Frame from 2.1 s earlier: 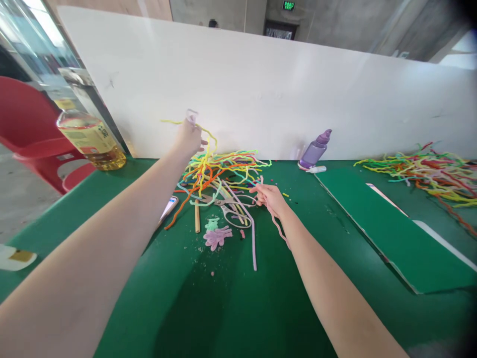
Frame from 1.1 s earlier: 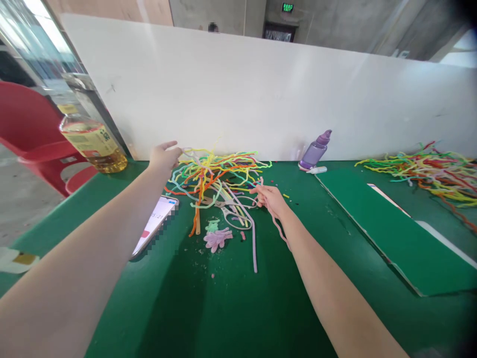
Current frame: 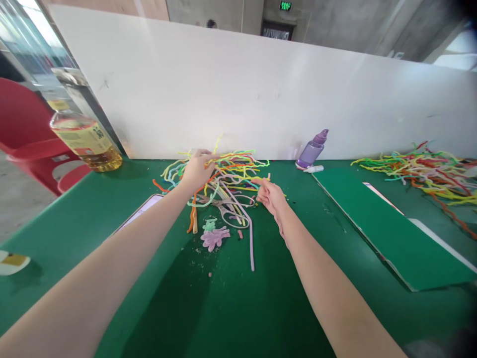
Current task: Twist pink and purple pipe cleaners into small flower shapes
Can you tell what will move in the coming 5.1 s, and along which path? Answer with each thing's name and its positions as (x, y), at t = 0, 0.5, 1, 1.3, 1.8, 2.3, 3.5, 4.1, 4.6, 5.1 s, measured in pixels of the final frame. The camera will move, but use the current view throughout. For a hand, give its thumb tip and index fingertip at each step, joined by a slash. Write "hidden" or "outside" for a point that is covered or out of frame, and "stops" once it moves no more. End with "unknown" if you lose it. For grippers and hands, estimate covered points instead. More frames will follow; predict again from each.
pink pipe cleaner: (277, 218) (271, 219) (277, 220) (280, 224) (279, 224) (278, 224) (271, 222) (270, 222) (263, 226) (264, 226)
smartphone: (140, 214) (140, 214) (140, 214) (126, 238) (115, 253) (123, 248) (123, 239) stops
teal pipe cleaner: (256, 185) (292, 213) (264, 189) (263, 190) (264, 189) (263, 190) (289, 215) stops
yellow pipe cleaner: (255, 179) (258, 180) (267, 177) (268, 177) (267, 178) (265, 179) (266, 178) (268, 170) (254, 191) (255, 189)
left hand: (213, 162)/(219, 157) (205, 201)/(212, 199) (116, 264)/(105, 237) (124, 264)/(105, 234) (131, 268)/(116, 237) (120, 236)/(128, 225) (181, 257)/(184, 235) (218, 266)/(228, 264) stops
right hand: (263, 178)/(254, 182) (256, 184)/(257, 177) (269, 180)/(272, 175) (275, 182)/(278, 176) (275, 183)/(277, 176) (273, 183)/(275, 177) (270, 183)/(285, 172) (270, 178)/(299, 163) (248, 187)/(250, 178) (255, 185)/(252, 174)

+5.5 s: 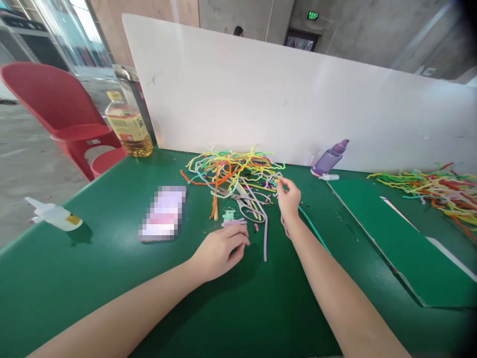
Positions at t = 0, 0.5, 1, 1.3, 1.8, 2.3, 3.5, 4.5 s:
pink pipe cleaner: (282, 222) (285, 222) (281, 220) (272, 229) (253, 222) (202, 219) (232, 250) (229, 248)
yellow pipe cleaner: (282, 183) (292, 182) (294, 187) stops
left hand: (242, 245)/(249, 247) (242, 245)/(249, 248) (241, 245)/(250, 246) (241, 245)/(253, 239) (247, 276)/(263, 236) (214, 215)/(225, 195) (247, 246)/(247, 259) (242, 236)/(239, 248)
right hand: (281, 183)/(279, 177) (293, 184)/(327, 177) (279, 173)/(269, 181) (247, 182)/(250, 176) (273, 169)/(268, 150) (248, 183)/(243, 177) (244, 234)/(248, 245) (259, 216)/(252, 223)

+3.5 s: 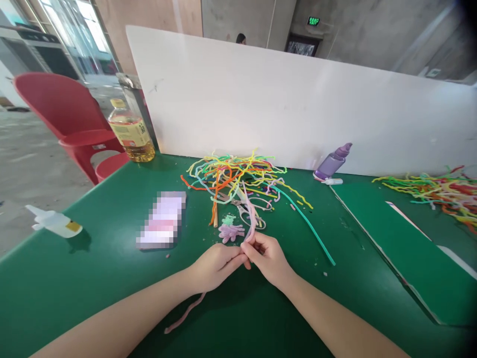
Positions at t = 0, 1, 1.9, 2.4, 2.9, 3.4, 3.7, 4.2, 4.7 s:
pink pipe cleaner: (231, 261) (228, 258) (206, 285) (199, 291) (193, 297) (185, 303) (186, 298) (189, 296) (201, 298)
left hand: (246, 256)/(247, 270) (241, 245)/(238, 258) (241, 245)/(241, 254) (239, 240)/(241, 248) (236, 247)/(236, 254) (235, 251)/(234, 258) (237, 251)/(232, 262) (242, 248)/(239, 254) (244, 248)/(241, 263)
right hand: (243, 244)/(247, 255) (259, 224)/(252, 232) (248, 233)/(243, 235) (247, 235)/(243, 236) (245, 240)/(244, 246) (244, 241)/(250, 251) (246, 238)/(250, 246) (252, 229)/(249, 237) (244, 242)/(245, 247)

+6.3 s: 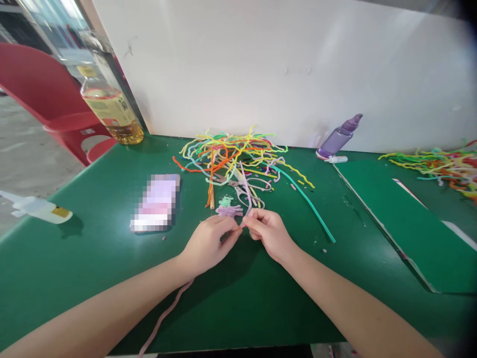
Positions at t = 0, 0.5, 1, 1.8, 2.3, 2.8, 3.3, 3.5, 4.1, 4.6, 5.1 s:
pink pipe cleaner: (189, 284) (193, 280) (200, 278) (203, 274) (203, 273) (207, 258) (211, 253) (213, 251) (219, 244) (230, 228) (233, 231)
left hand: (238, 230)/(236, 239) (239, 222)/(241, 230) (241, 224)/(243, 234) (239, 222)/(240, 230) (240, 222)/(237, 234) (239, 222)/(243, 229) (240, 222)/(241, 233) (241, 224)/(240, 233) (241, 225)/(239, 234) (239, 223)/(243, 231) (239, 223)/(244, 226)
right hand: (245, 218)/(253, 227) (248, 212)/(252, 221) (250, 211)/(251, 211) (251, 206)/(245, 207) (254, 205)/(250, 203) (260, 199)/(255, 196) (244, 216)/(242, 220) (247, 213)/(244, 219) (253, 207)/(249, 216) (263, 200)/(259, 208) (244, 217)/(243, 220)

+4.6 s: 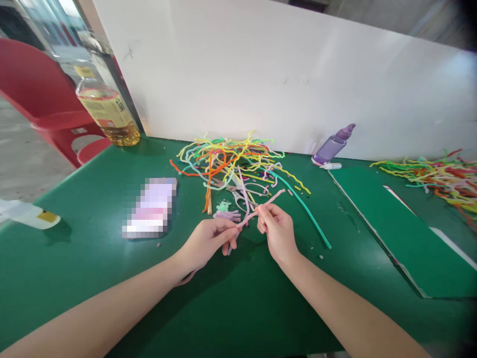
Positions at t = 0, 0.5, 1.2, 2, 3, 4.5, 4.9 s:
pink pipe cleaner: (228, 235) (231, 237) (235, 228) (238, 222) (247, 215) (256, 217) (251, 216)
right hand: (262, 206)/(258, 214) (243, 223)/(241, 226) (248, 214)/(241, 218) (250, 211)/(245, 219) (254, 209)/(248, 214) (244, 218)/(242, 229) (245, 216)/(245, 227)

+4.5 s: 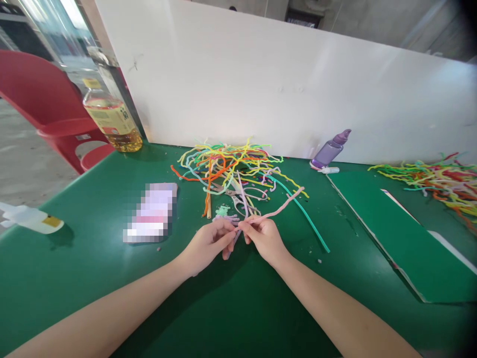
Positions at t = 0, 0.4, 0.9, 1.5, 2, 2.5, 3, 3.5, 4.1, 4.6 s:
pink pipe cleaner: (253, 221) (248, 221) (250, 220) (254, 218) (258, 212) (256, 208) (265, 200) stops
left hand: (236, 232)/(235, 236) (239, 237)/(236, 244) (240, 240)/(233, 249) (241, 246)/(236, 248) (240, 241)/(237, 245) (239, 238)/(235, 243) (241, 244)/(233, 245) (242, 242)/(232, 245) (241, 243)/(235, 247) (241, 243)/(234, 251)
right hand: (242, 223)/(240, 233) (243, 220)/(242, 231) (255, 211)/(252, 223) (257, 208)/(255, 222) (253, 213)/(248, 219) (247, 218)/(242, 227) (253, 212)/(248, 220) (255, 210)/(249, 217) stops

